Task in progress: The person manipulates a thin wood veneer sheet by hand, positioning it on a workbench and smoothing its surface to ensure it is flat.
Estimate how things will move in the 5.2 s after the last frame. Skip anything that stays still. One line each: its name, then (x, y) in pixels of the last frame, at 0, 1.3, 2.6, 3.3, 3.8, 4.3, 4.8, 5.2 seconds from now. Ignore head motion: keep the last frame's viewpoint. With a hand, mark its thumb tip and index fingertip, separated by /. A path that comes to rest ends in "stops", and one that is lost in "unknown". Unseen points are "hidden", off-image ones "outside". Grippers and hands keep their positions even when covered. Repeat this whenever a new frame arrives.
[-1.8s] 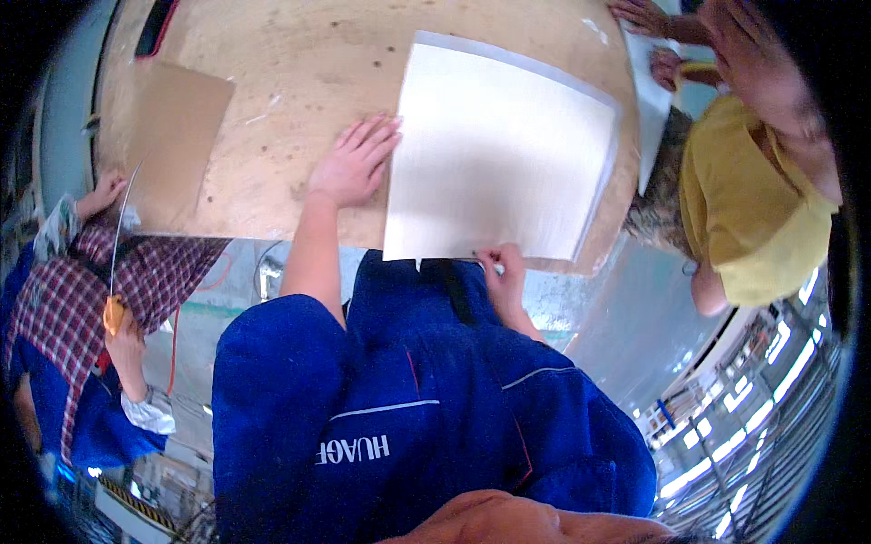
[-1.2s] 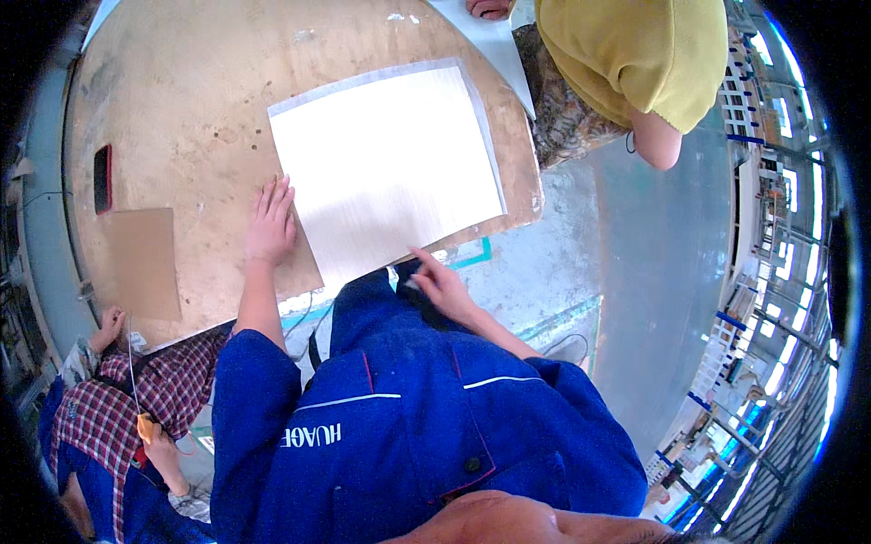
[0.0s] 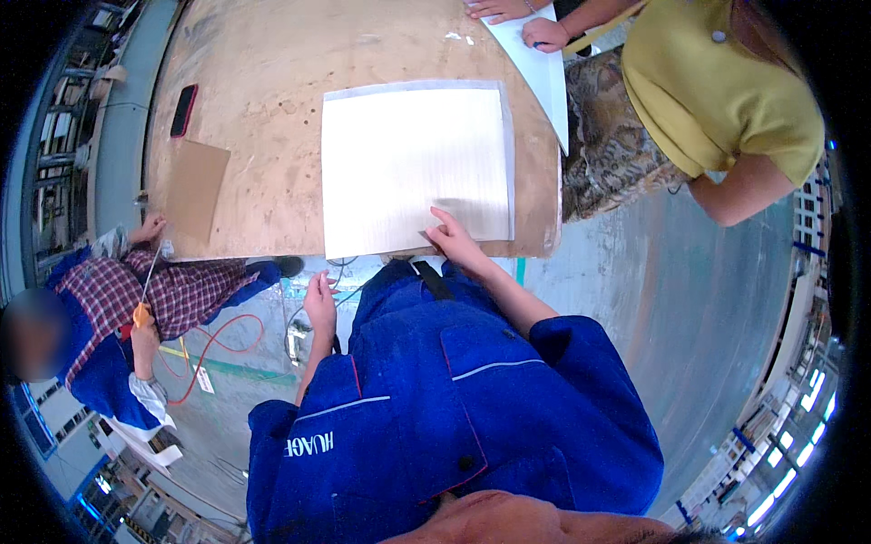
pale wood veneer sheet: (416, 166) (421, 159) (428, 152) (350, 167) (407, 152) (371, 166) (370, 185) (368, 184)
small gray metal blade: (427, 235) (496, 180) (527, 220) (446, 226) (459, 234) (465, 238) (484, 206) (484, 231)
left hand: (322, 277)/(326, 273) (340, 217)/(325, 206) (339, 229)/(341, 230) (230, 229)/(242, 234) (237, 213)/(227, 211) (272, 236)/(278, 241) (277, 281)/(291, 285) (279, 253)/(289, 256)
right hand: (428, 229)/(429, 213) (505, 176)/(510, 147) (525, 208)/(522, 214) (438, 214)/(444, 221) (452, 219)/(456, 227) (458, 227)/(460, 232) (478, 201)/(477, 199) (469, 236)/(462, 246)

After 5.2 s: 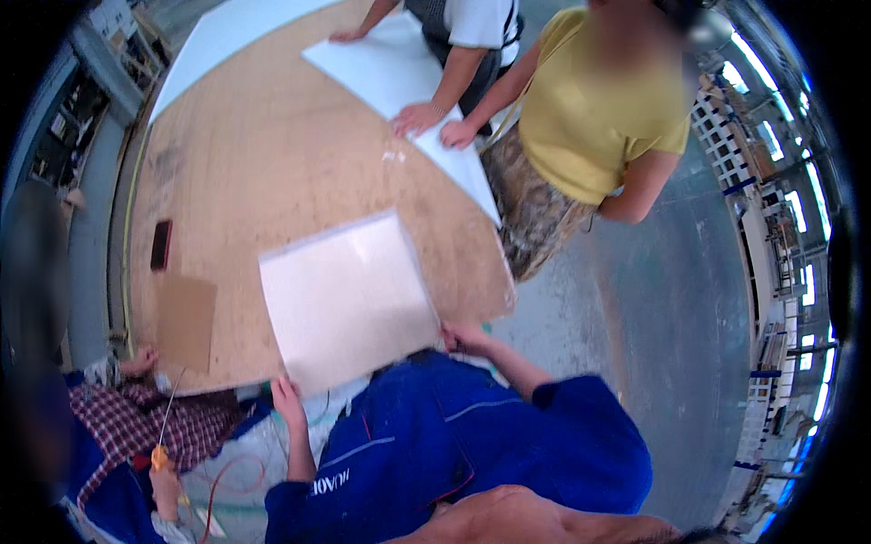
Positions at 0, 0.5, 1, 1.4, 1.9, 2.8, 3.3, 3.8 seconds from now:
pale wood veneer sheet: (350, 299) (358, 295) (366, 297) stops
small gray metal blade: (458, 313) (463, 336) (475, 328) (478, 304) (481, 308) (409, 335) hidden hidden
left hand: (281, 376)/(289, 378) (292, 352)/(286, 347) (302, 359)/(291, 334) (314, 357)/(299, 326) (314, 361)/(296, 327) (322, 374)/(298, 330) stops
right hand: (448, 321)/(444, 331) (465, 328)/(461, 335) (473, 318)/(471, 323) (477, 295)/(476, 301) (476, 301)/(475, 303) (418, 334)/(397, 320) (411, 335)/(384, 309) (416, 337)/(391, 317)

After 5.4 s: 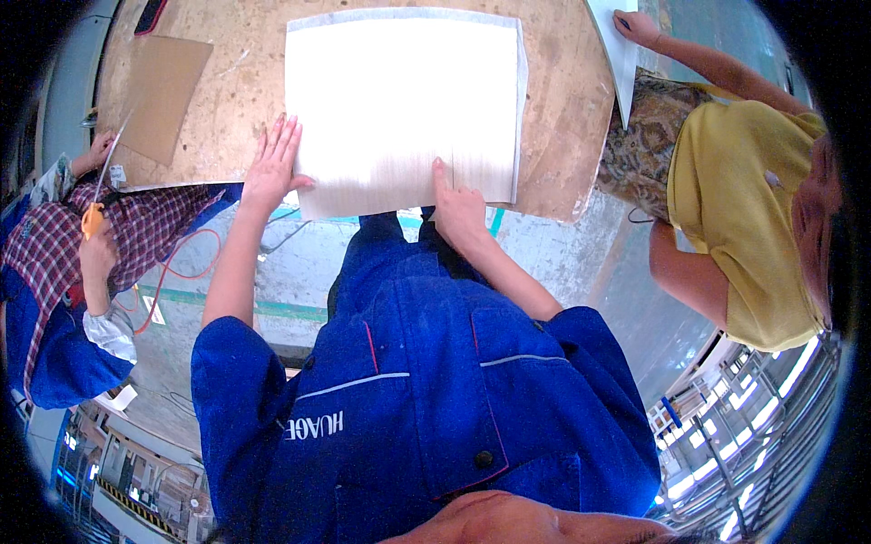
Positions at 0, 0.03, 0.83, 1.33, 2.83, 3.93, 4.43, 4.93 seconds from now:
pale wood veneer sheet: (404, 112) (404, 112) (404, 112) (404, 112) (405, 110) (397, 86) stops
small gray metal blade: hidden hidden hidden hidden (456, 183) (523, 157) (525, 153) hidden
left hand: (307, 185)/(297, 123) (307, 185)/(297, 123) (309, 181)/(300, 121) (314, 179)/(303, 122) (304, 178)/(302, 185) (296, 146)/(295, 145) (304, 156)/(298, 159) (313, 154)/(315, 163)
right hand: (444, 205)/(440, 163) (445, 205)/(441, 163) (448, 196)/(443, 157) (410, 156)/(399, 114) (460, 178)/(448, 182) (524, 153)/(522, 152) (531, 148)/(532, 146) (501, 133)/(505, 140)

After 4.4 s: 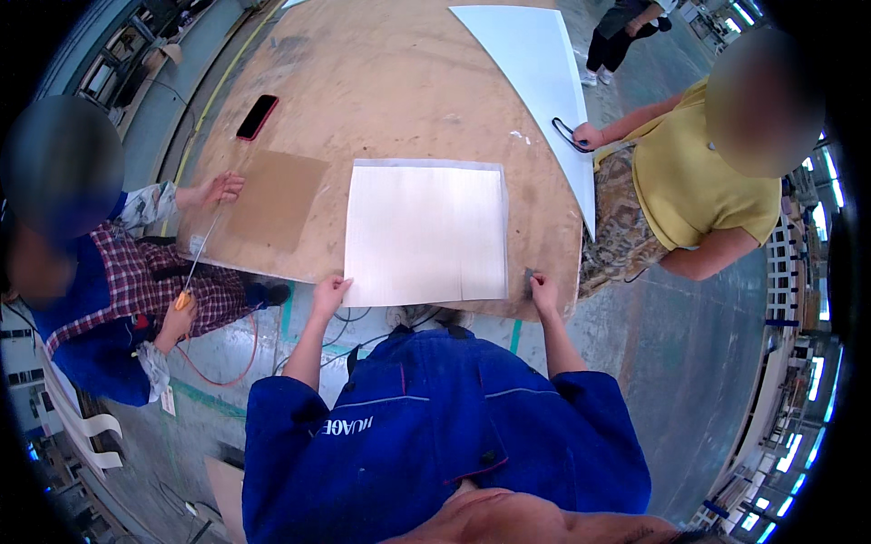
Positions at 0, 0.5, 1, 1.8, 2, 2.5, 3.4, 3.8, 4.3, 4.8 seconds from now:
pale wood veneer sheet: (426, 231) (430, 235) (463, 341) (381, 385) (388, 338) (395, 287) (389, 281) stops
small gray metal blade: (528, 283) hidden hidden hidden hidden (510, 331) stops
left hand: (350, 281)/(344, 284) (360, 280)/(360, 288) (353, 334)/(375, 327) (287, 360)/(310, 352) (297, 332)/(314, 330) (313, 306)/(309, 309) (240, 351)/(248, 350) (265, 329)/(268, 326) (373, 327)/(393, 309) (392, 296)/(409, 276)
right hand: (532, 277)/(533, 277) (507, 267)/(511, 273) (576, 334)/(559, 325) (478, 408)/(463, 389) (490, 369)/(477, 353) (408, 332)/(414, 323) (324, 379)/(328, 376) (340, 384)/(343, 380) (399, 314)/(424, 309) (394, 314)/(421, 310)

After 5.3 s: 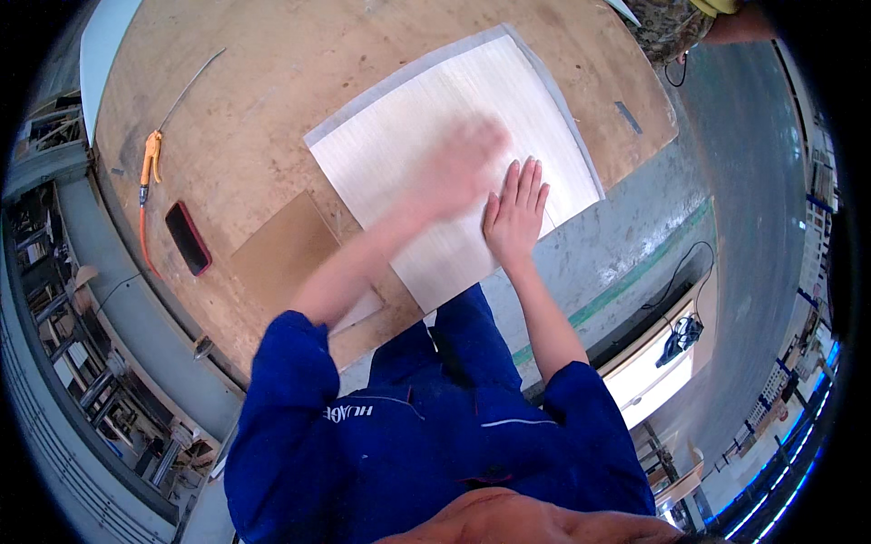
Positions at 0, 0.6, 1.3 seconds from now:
left hand: (487, 173)/(501, 133) (457, 213)/(443, 172) (451, 209)/(437, 172)

